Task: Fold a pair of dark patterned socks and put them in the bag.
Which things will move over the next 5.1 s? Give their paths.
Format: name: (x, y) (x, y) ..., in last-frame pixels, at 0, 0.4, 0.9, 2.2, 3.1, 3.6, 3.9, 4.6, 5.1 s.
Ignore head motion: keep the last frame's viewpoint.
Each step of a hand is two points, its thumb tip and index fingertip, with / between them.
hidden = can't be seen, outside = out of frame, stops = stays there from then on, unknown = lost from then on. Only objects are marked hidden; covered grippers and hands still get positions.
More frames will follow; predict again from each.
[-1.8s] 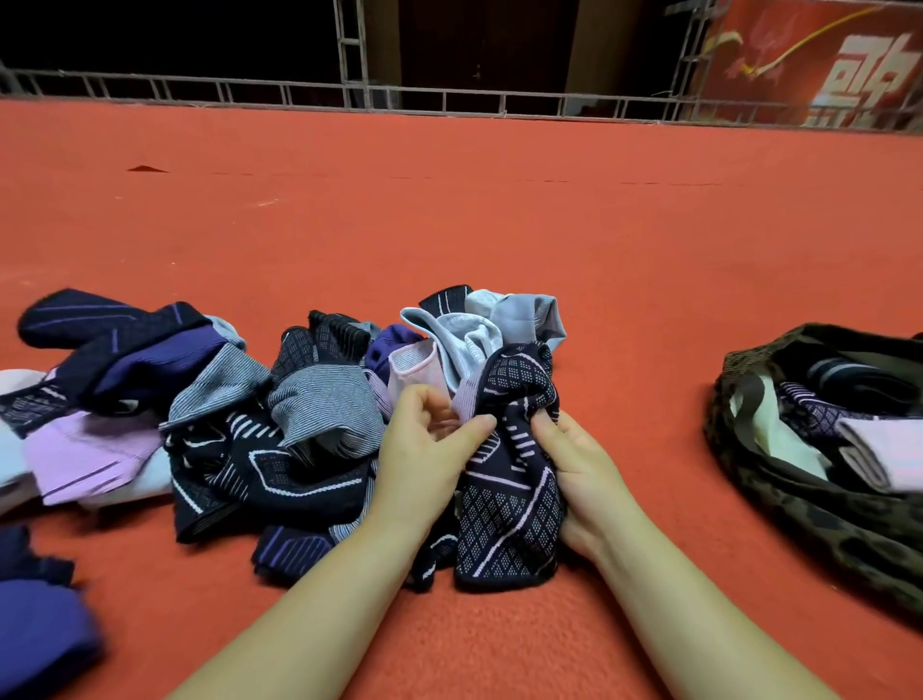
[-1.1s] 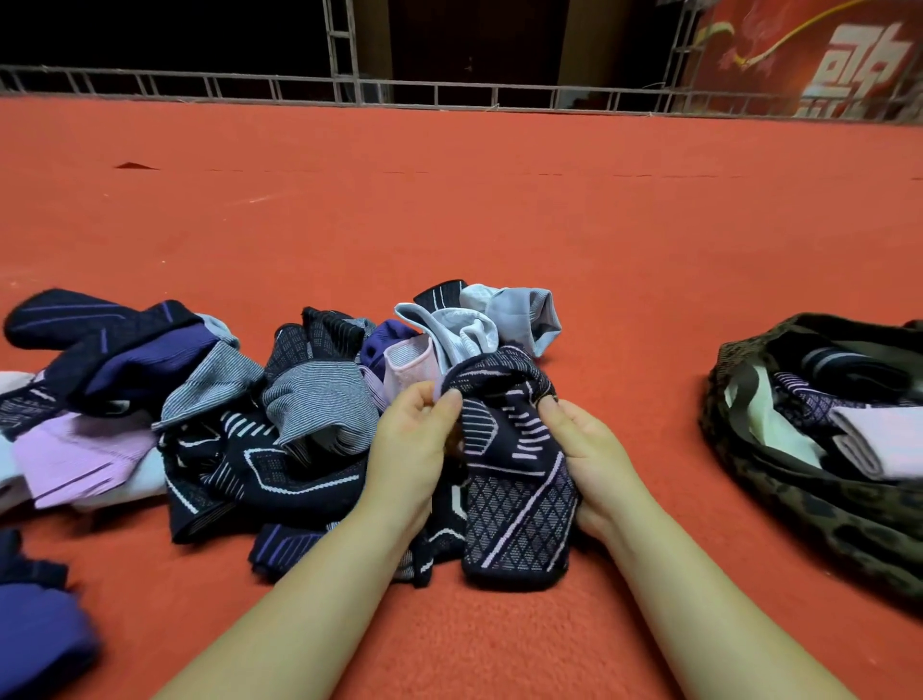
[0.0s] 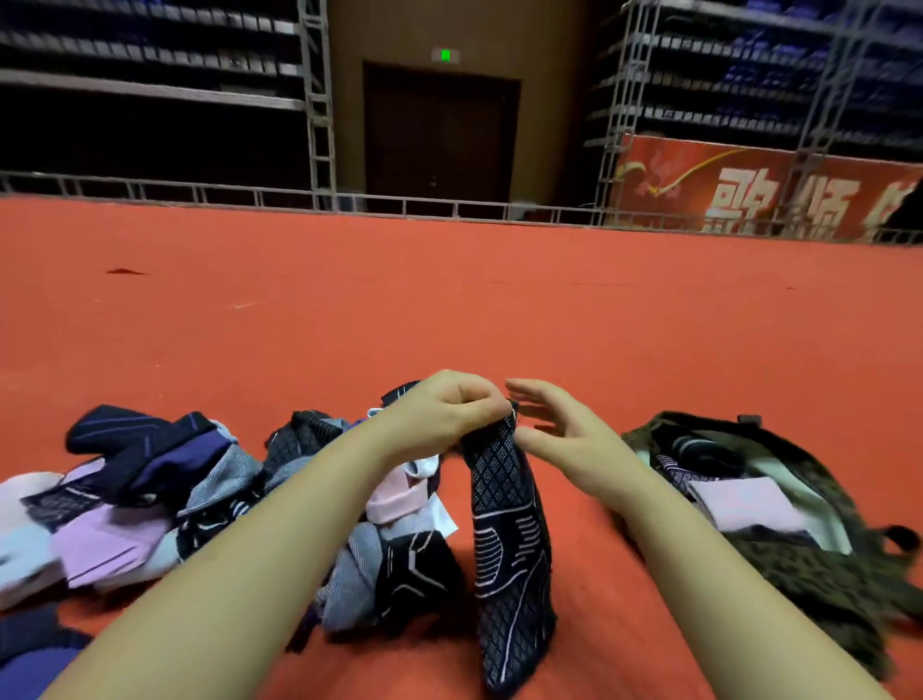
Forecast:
dark sock with lilac pattern: (511, 546) (450, 503) (529, 378) (551, 607) (555, 628) (555, 620) (568, 605) (726, 451) (722, 488)
left hand: (514, 404)/(508, 430) (478, 299)/(463, 337) (509, 336)/(510, 313) (538, 634)/(550, 595) (526, 599)/(503, 599) (532, 595)/(500, 586) (554, 580)/(550, 591) (697, 435)/(697, 448) (698, 471)/(678, 493)
right hand: (505, 432)/(501, 388) (531, 379)/(529, 391) (569, 347)/(596, 337) (553, 557)/(566, 539) (582, 597)/(589, 610) (574, 594)/(618, 618) (587, 601)/(596, 606) (763, 444)/(781, 441) (756, 480)/(782, 489)

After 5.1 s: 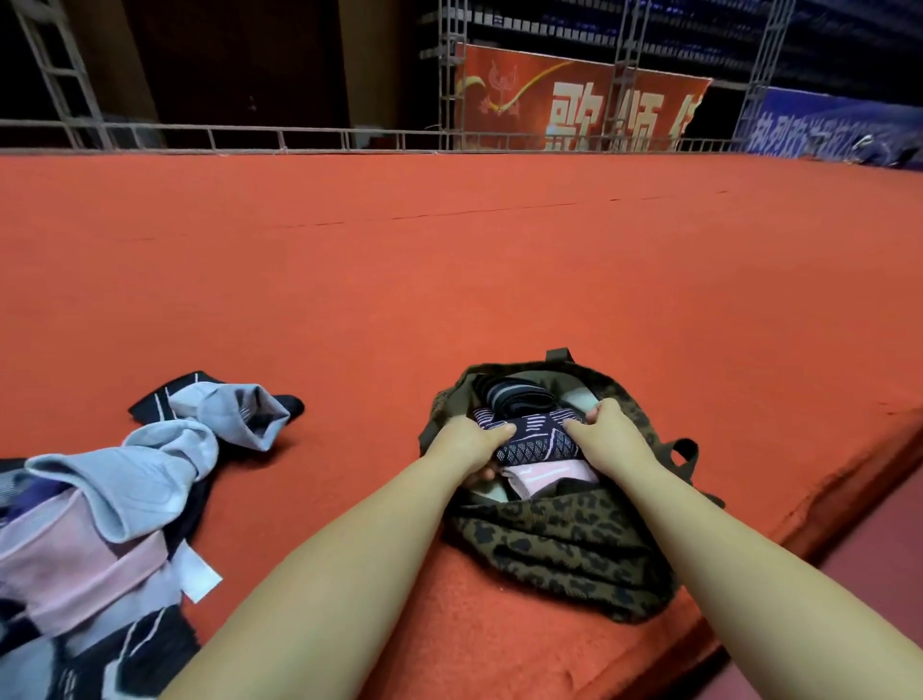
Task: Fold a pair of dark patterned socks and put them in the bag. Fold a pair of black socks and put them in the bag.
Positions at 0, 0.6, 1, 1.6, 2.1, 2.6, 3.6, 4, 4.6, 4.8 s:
black sock with white lines: (127, 658) (127, 658) (124, 695) outside outside outside outside (228, 659) (223, 647) outside
left hand: (511, 425)/(494, 452) (312, 494)/(309, 507) outside outside outside outside outside/(97, 693) (170, 661)/(188, 632) (22, 594)/(59, 606) (80, 569)/(100, 593)
right hand: (566, 420)/(590, 421) (385, 485)/(402, 453) (140, 664)/(170, 642) outside (267, 634)/(283, 662) outside (232, 612)/(202, 672) (276, 580)/(238, 614) (292, 559)/(291, 581) (220, 560)/(199, 552)

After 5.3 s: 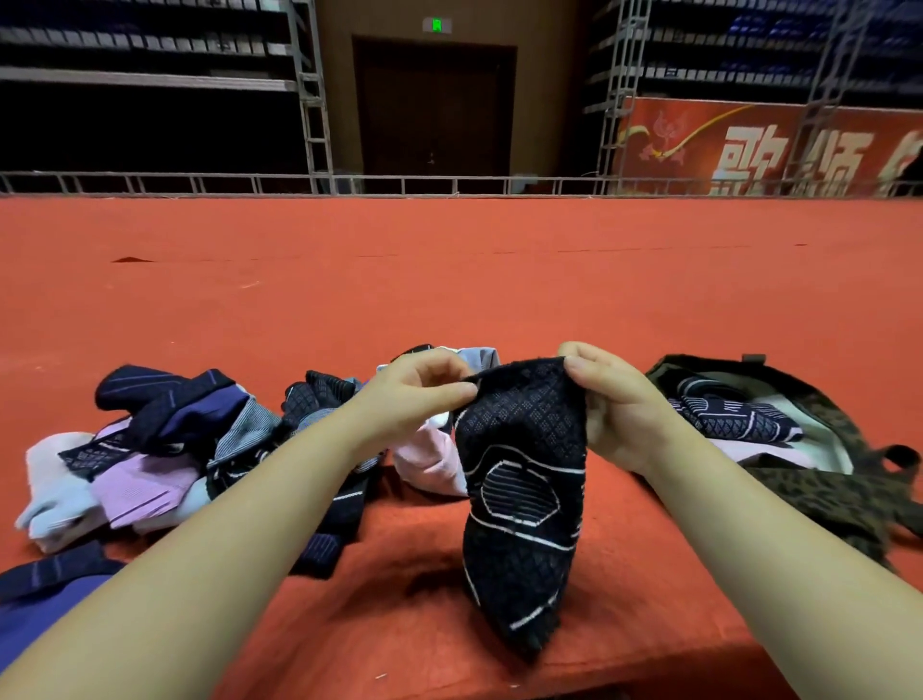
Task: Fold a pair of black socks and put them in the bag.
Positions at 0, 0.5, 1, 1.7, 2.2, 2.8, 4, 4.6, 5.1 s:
black sock with white lines: (521, 494) (492, 485) (483, 416) (535, 440) (543, 516) (536, 484) (527, 473) (542, 494) (575, 470)
left hand: (472, 392)/(470, 391) (475, 342)/(459, 362) (468, 337)/(453, 339) (491, 429)/(499, 417) (507, 586)/(515, 558) (512, 448)/(514, 453) (515, 500)/(510, 473) (506, 473)/(484, 487) (550, 459)/(533, 466)
right hand: (548, 373)/(579, 381) (564, 363)/(574, 379) (553, 368)/(573, 359) (571, 469)/(591, 442) (555, 452)/(556, 449) (558, 475)/(560, 479) (570, 477)/(568, 477) (570, 466)/(588, 471) (598, 462)/(593, 459)

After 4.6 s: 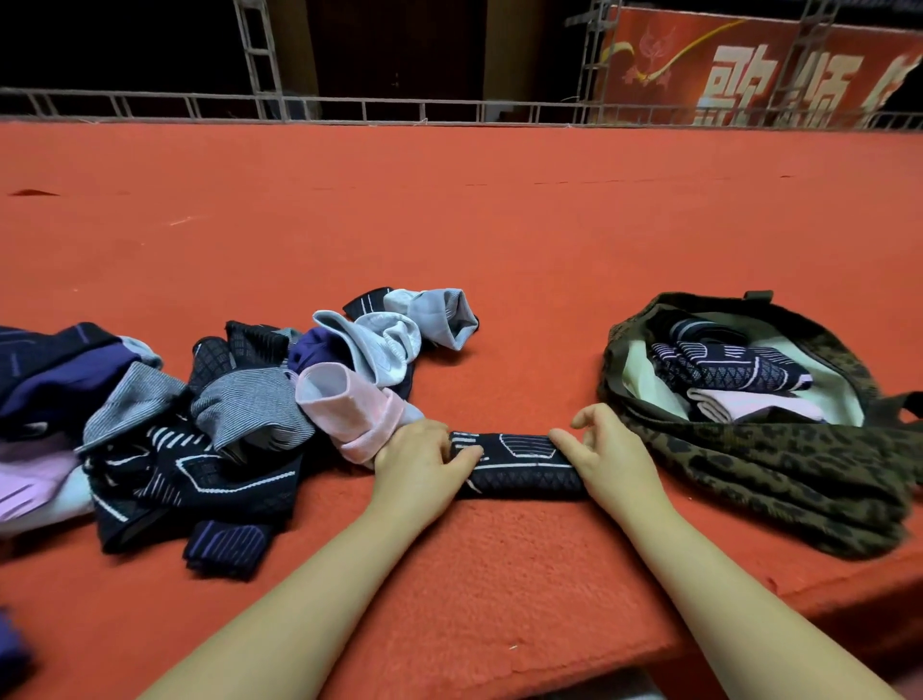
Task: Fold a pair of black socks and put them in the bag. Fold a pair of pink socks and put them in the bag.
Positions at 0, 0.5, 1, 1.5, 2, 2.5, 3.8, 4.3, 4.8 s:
dark sock with lilac pattern: (728, 368) (728, 368) (728, 368) (728, 368) (728, 368) (728, 368) (726, 389) (755, 386) (755, 386)
black sock with white lines: (516, 466) (548, 438) (748, 353) (780, 396) (771, 391) (807, 427) (787, 430) stops
left hand: (475, 438)/(449, 455) (525, 423)/(506, 431) (691, 337)/(684, 335) (788, 425)/(732, 415) (845, 520)/(809, 481) (832, 470)/(808, 461) (735, 372)/(730, 374) (481, 425)/(485, 431) (347, 382)/(329, 361)
right hand: (549, 428)/(569, 432) (582, 423)/(576, 419) (801, 338)/(845, 339) (818, 368)/(837, 372) (807, 388)/(819, 385) (817, 440)/(823, 436) (794, 363)/(821, 402) (502, 403)/(510, 417) (367, 395)/(402, 413)

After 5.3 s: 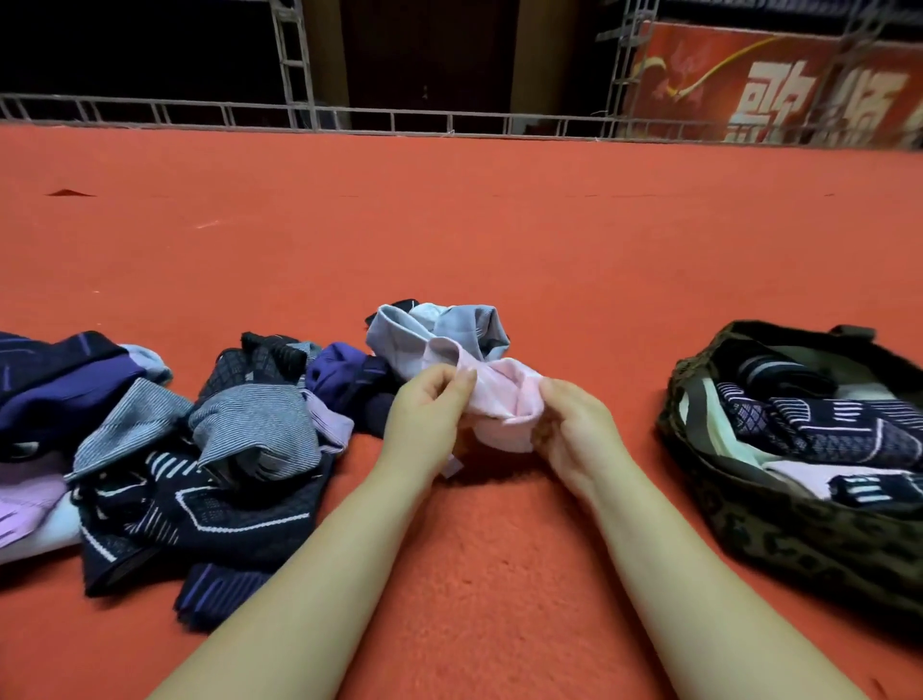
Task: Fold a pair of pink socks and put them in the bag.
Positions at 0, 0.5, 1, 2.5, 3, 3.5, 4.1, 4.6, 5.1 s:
pale pink sock: (498, 397) (502, 409) (514, 474) (533, 414) (518, 391) (521, 529) (514, 532) (513, 540) (518, 541)
left hand: (474, 368)/(467, 406) (426, 376)/(412, 369) (459, 407)/(441, 393) (462, 329)/(459, 305) (472, 337)/(486, 355) (480, 534)/(497, 530) (471, 540)/(499, 521) (507, 652)/(490, 544) (485, 512)/(461, 513)
right hand: (526, 387)/(521, 392) (558, 384)/(544, 388) (549, 407)/(550, 459) (539, 321)/(528, 310) (572, 334)/(561, 351) (533, 464)/(551, 493) (552, 605)/(555, 569) (567, 553)/(564, 551) (541, 506)/(562, 507)

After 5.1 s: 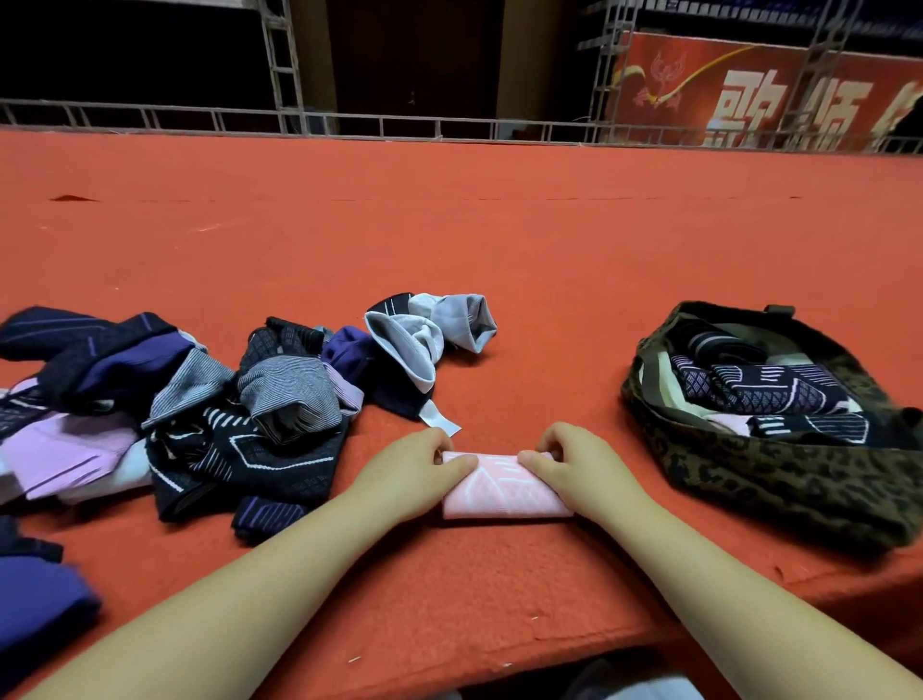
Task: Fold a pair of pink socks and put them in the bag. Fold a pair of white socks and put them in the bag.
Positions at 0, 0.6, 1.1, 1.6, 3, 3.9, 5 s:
pale pink sock: (503, 488) (560, 453) (742, 358) (753, 410) (779, 415) stops
white-grey sock: (407, 345) (407, 345) (407, 345) (407, 345) (407, 345) (428, 383) (467, 451)
left hand: (474, 455)/(455, 460) (555, 415)/(538, 413) (738, 332)/(730, 336) (770, 385)/(733, 388) (464, 385)/(473, 392) (362, 354)/(423, 382) (438, 402)/(436, 418)
right hand: (520, 451)/(538, 453) (594, 419)/(605, 425) (826, 352)/(862, 320) (830, 401)/(845, 379) (503, 407)/(502, 410) (446, 417)/(460, 418) (522, 349)/(513, 371)

